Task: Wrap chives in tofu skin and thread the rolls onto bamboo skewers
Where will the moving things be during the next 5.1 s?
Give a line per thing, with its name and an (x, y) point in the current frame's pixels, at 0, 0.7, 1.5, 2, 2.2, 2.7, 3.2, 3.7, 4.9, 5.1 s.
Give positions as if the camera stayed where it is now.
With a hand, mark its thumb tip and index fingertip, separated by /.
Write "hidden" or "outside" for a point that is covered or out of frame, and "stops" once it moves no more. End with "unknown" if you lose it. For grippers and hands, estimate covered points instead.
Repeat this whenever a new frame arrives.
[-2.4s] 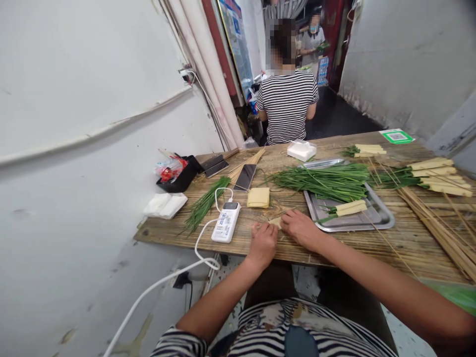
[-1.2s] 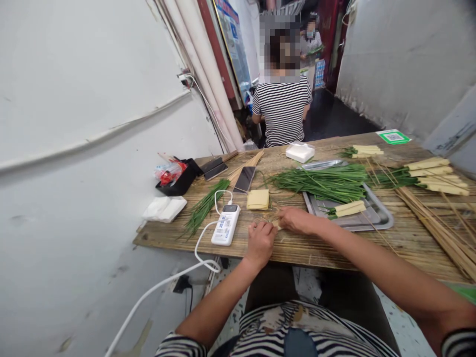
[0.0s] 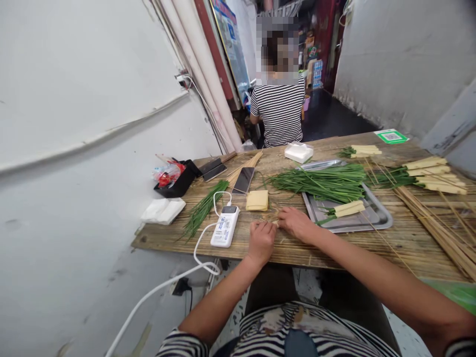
bamboo skewer with tofu rolls: (350, 208) (350, 208) (350, 208) (350, 208) (350, 208) (358, 209) (285, 238) (285, 236) (283, 233) (283, 233)
left hand: (275, 229)/(277, 228) (275, 226)/(277, 223) (276, 224)/(277, 222) (275, 224)/(278, 221) (276, 224)/(279, 220) (275, 222)/(278, 222) (276, 220)/(276, 225) stops
right hand: (278, 226)/(283, 229) (277, 223)/(281, 227) (279, 221)/(283, 224) (310, 222)/(309, 219) (372, 238)/(372, 227) (411, 262)/(399, 240) (320, 276)/(308, 262) (314, 269)/(302, 256) (313, 265)/(300, 254) (312, 265)/(299, 254)

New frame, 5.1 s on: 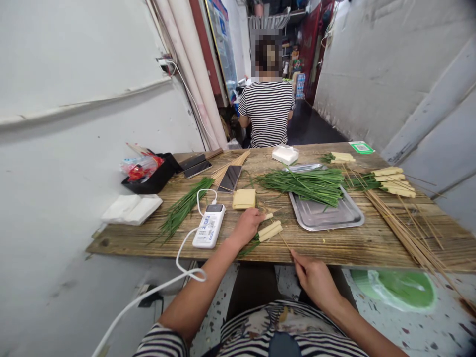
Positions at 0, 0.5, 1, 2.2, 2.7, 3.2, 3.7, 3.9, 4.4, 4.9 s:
tofu skin chive roll: (267, 216) (267, 216) (267, 216) (304, 206) (323, 206) stops
bamboo skewer with tofu rolls: (271, 231) (270, 230) (269, 227) (310, 214) (327, 212) stops
square tofu skin sheet: hidden hidden hidden hidden hidden hidden (241, 198) (241, 199) (241, 198) (259, 182)
left hand: (266, 217)/(265, 224) (266, 215)/(263, 225) (267, 216)/(265, 225) (269, 227)/(268, 212) (267, 227)/(269, 217) (268, 227)/(272, 230) (271, 232)/(267, 242) (272, 233)/(268, 241) (272, 232)/(268, 240) (257, 223)/(262, 220)
right hand: (298, 261)/(286, 252) (297, 258)/(285, 251) (293, 256)/(283, 250) (334, 243)/(327, 233) (383, 223)/(380, 229) (307, 209)/(306, 215) (246, 201)/(245, 203) (247, 197)/(247, 202) (245, 200)/(243, 202) (263, 172)/(264, 178)

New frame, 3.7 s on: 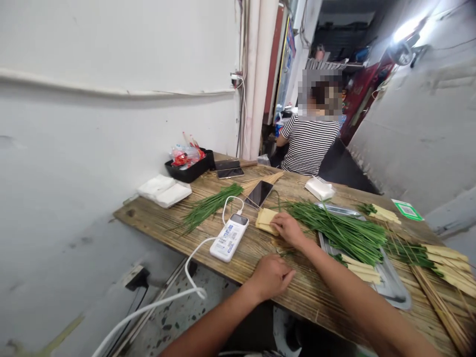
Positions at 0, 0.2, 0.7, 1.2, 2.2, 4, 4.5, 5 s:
square tofu skin sheet: (268, 219) (268, 220) (268, 220) (294, 211) (291, 269) stops
left hand: (294, 273)/(286, 281) (294, 273)/(287, 280) (294, 273)/(287, 279) (285, 257)/(289, 255) (286, 288)/(291, 278) stops
right hand: (272, 225)/(270, 227) (274, 221)/(272, 226) (272, 223)/(269, 225) (302, 203)/(298, 209) unknown

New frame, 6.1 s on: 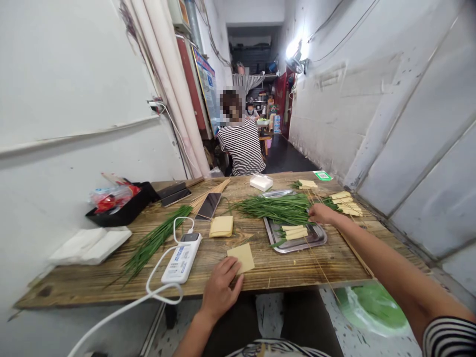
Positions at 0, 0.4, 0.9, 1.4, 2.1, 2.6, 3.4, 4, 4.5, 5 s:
small bunch of chives: hidden hidden (307, 196) (302, 196) (294, 196) (281, 261) (253, 313) (250, 311) (260, 292) (272, 279)
left hand: (239, 275)/(242, 265) (239, 275)/(242, 264) (238, 269)/(242, 260) (247, 251)/(253, 240) (252, 248)/(260, 233) (284, 267)/(288, 284) (279, 269)/(280, 285) (278, 277)/(277, 290) (278, 274)/(277, 289) (282, 275)/(279, 287)
right hand: (309, 220)/(314, 224) (314, 212)/(316, 216) (326, 194)/(328, 198) unknown

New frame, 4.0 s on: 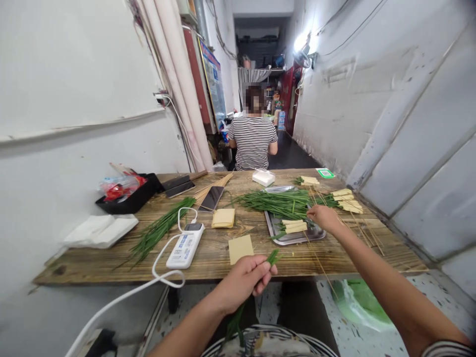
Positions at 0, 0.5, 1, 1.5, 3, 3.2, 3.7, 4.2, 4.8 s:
small bunch of chives: (249, 293) (259, 277) (271, 266) (263, 250) hidden hidden (267, 265) (263, 263) (266, 242)
left hand: (276, 263)/(275, 275) (276, 261)/(275, 275) (281, 262)/(277, 274) (271, 251)/(270, 261) (271, 261)/(262, 280) (274, 270)/(263, 287) (266, 268)/(259, 283) (259, 263)/(255, 278) (260, 243)/(260, 254)
right hand: (310, 214)/(307, 217) (311, 211)/(310, 216) (321, 180)/(318, 184) (345, 173)/(336, 177) (273, 271)/(261, 260) (271, 272)/(268, 270) (278, 265)/(280, 269) (267, 267)/(266, 259) (269, 247)/(282, 253)

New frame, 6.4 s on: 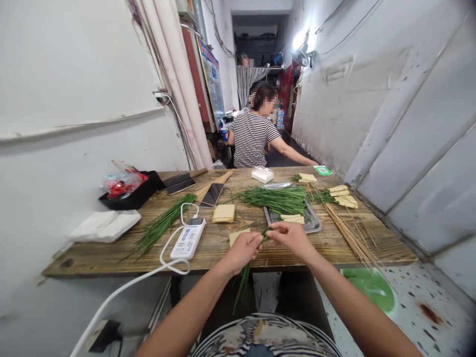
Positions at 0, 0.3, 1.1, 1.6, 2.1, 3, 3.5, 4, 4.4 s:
small bunch of chives: (254, 252) (244, 273) (241, 268) (244, 266) (249, 237) (258, 219) (226, 252) (240, 242) (241, 241)
left hand: (268, 236)/(261, 246) (271, 242)/(263, 254) (266, 250)/(258, 259) (270, 241)/(261, 249) (261, 229)/(254, 244) (257, 218)/(263, 222) (249, 234)/(248, 245) (241, 242)/(242, 249) (237, 246)/(242, 242)
right hand: (265, 233)/(266, 231) (267, 251)/(265, 248) (269, 250)/(274, 254) (268, 243)/(270, 247) (268, 229)/(271, 236) (254, 227)/(254, 229) (244, 240)/(243, 244) stops

